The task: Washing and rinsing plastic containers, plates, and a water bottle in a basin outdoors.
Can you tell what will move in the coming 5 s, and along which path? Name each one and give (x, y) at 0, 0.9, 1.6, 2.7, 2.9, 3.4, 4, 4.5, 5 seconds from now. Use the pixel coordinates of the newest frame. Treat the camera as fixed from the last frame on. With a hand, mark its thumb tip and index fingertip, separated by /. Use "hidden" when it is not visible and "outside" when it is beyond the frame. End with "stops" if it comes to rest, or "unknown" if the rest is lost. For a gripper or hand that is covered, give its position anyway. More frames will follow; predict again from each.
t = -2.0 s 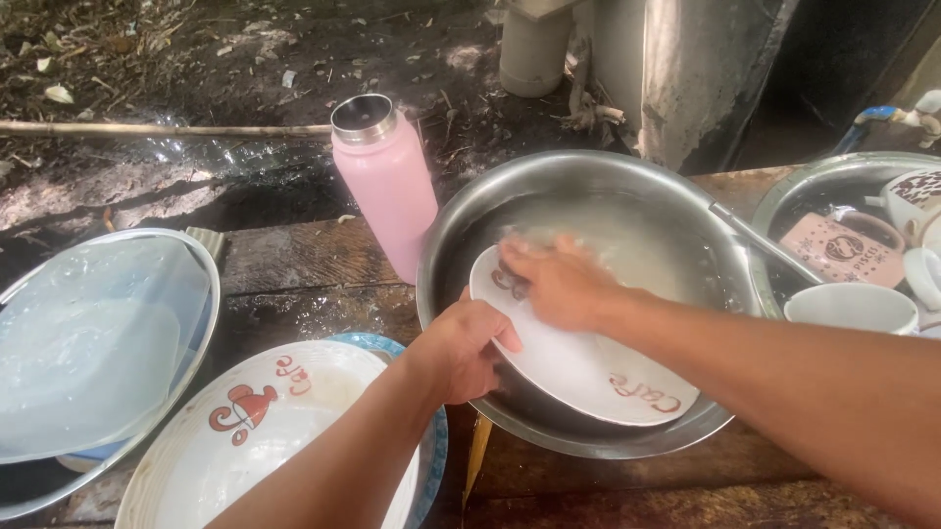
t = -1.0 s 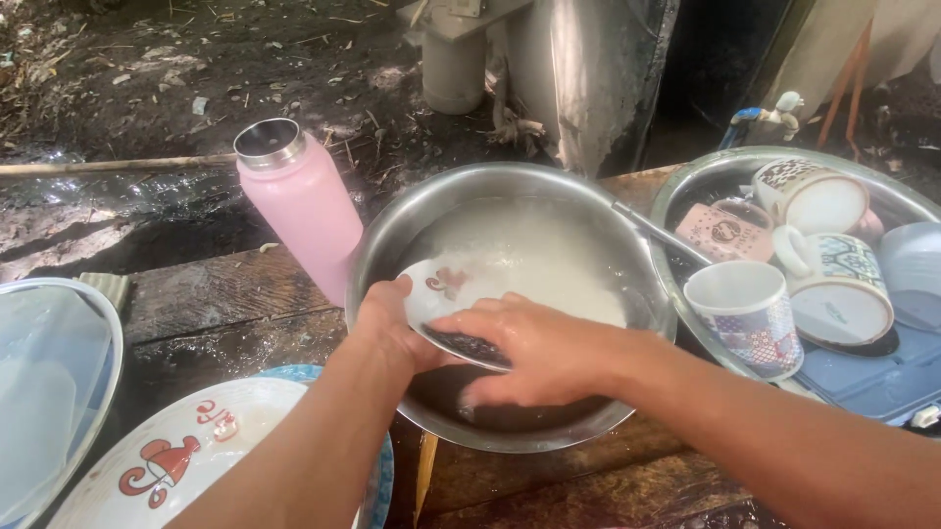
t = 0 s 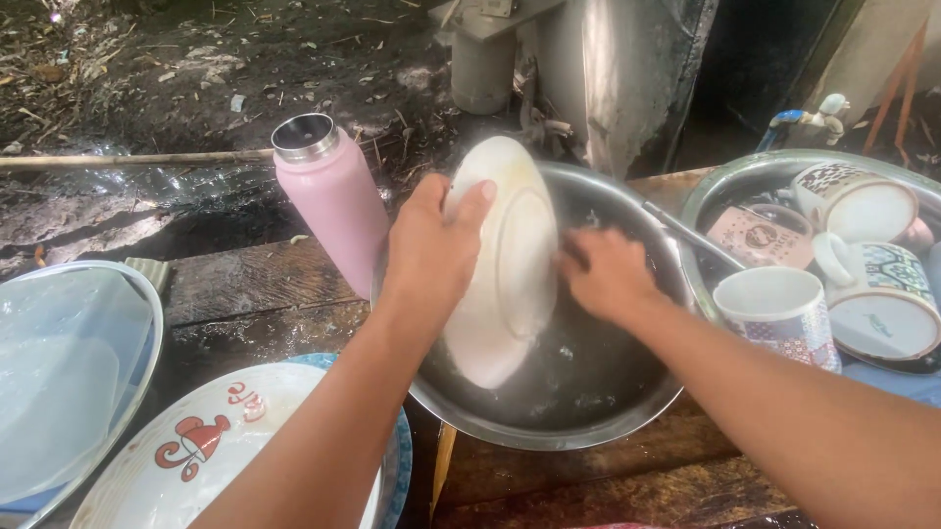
small white Cafe plate: (503, 264) (525, 273) (520, 279) (511, 212) (505, 257) (522, 316) (519, 305) (520, 325) (531, 332)
dark scouring pad: (572, 253) hidden hidden (631, 175) (630, 234) (571, 281) (430, 258) (421, 260) (445, 295)
left hand: (489, 189)/(464, 197) (531, 232)/(535, 178) (506, 272)/(524, 228) (370, 242)/(405, 262) (391, 253)/(445, 273) (424, 287)/(447, 292) (403, 247)/(452, 266) (405, 258)/(441, 279) (401, 272)/(456, 294)
right hand: (560, 252)/(570, 233) (512, 129)/(514, 135) (567, 142)/(560, 158) (634, 111)/(621, 147) (615, 166)/(614, 199) (544, 298)/(570, 290) (442, 263)/(429, 247) (434, 267)/(426, 242) (440, 275)/(430, 263)

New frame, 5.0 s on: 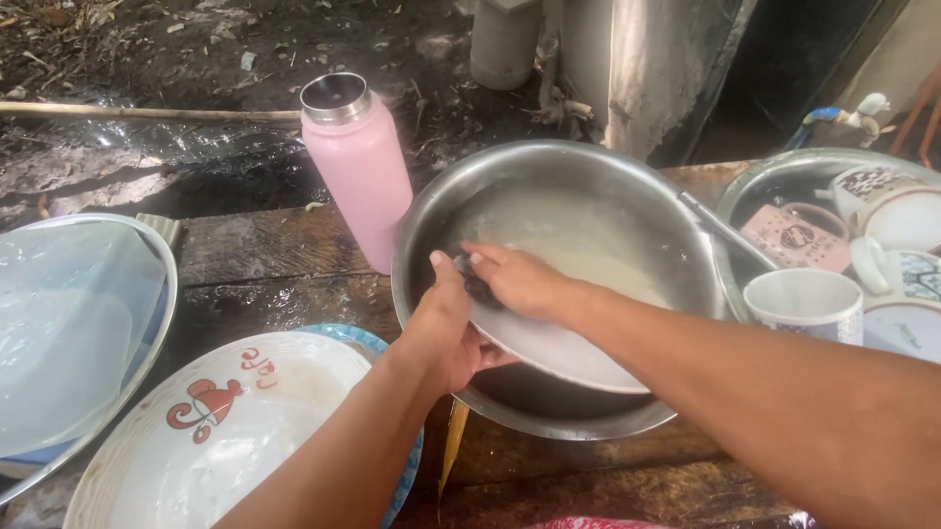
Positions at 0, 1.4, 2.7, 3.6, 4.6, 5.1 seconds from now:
small white Cafe plate: (566, 323) (566, 333) (536, 322) (524, 233) (594, 342) (383, 305)
dark scouring pad: (475, 279) (496, 256) (529, 209) (508, 296) hidden hidden
left hand: (439, 253)/(489, 279) (447, 252)/(496, 266) (455, 237)/(476, 229) (464, 186)/(465, 162) (552, 316)/(501, 250) (312, 367)/(270, 247)
right hand: (473, 259)/(461, 245) (500, 265)/(486, 238) (503, 240)/(496, 190) (518, 325)/(492, 280) (528, 263)/(517, 219) (499, 189)/(515, 155)

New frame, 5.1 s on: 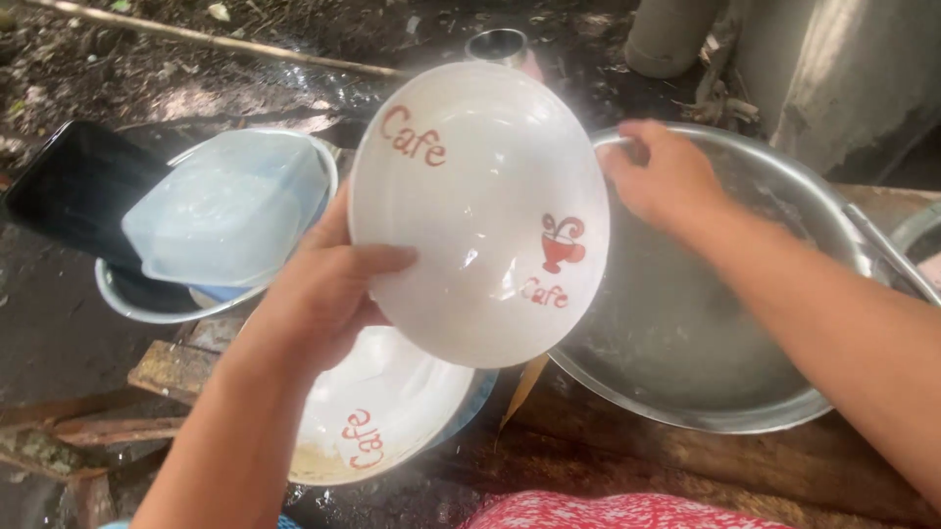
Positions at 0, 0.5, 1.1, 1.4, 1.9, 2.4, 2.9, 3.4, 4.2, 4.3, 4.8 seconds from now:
small white Cafe plate: (479, 215) (341, 240) (418, 177) (434, 189) (454, 187) (472, 177) stops
pink water bottle: (504, 53) (490, 127) (508, 41) (589, 23) (657, 195) (674, 201) (682, 220) (681, 249) (717, 167) (705, 176) (677, 220)
left hand: (411, 256)/(396, 156) (295, 279)/(287, 231) (385, 184)/(388, 190) (403, 212)/(398, 216) (429, 192)/(416, 187) (585, 210)/(572, 176) (579, 217)/(553, 181) (577, 202)/(568, 219) (571, 175)/(572, 200) (574, 176)/(573, 199) (568, 174)/(563, 197)
right hand: (604, 153)/(629, 124) (494, 123)/(517, 62) (519, 62)/(555, 21) outside (780, 162)/(743, 172) (784, 193)/(756, 206) (790, 216)/(748, 232) (776, 229)/(743, 232) (819, 104)/(800, 105) (809, 113)/(776, 125) (780, 213)/(727, 216)

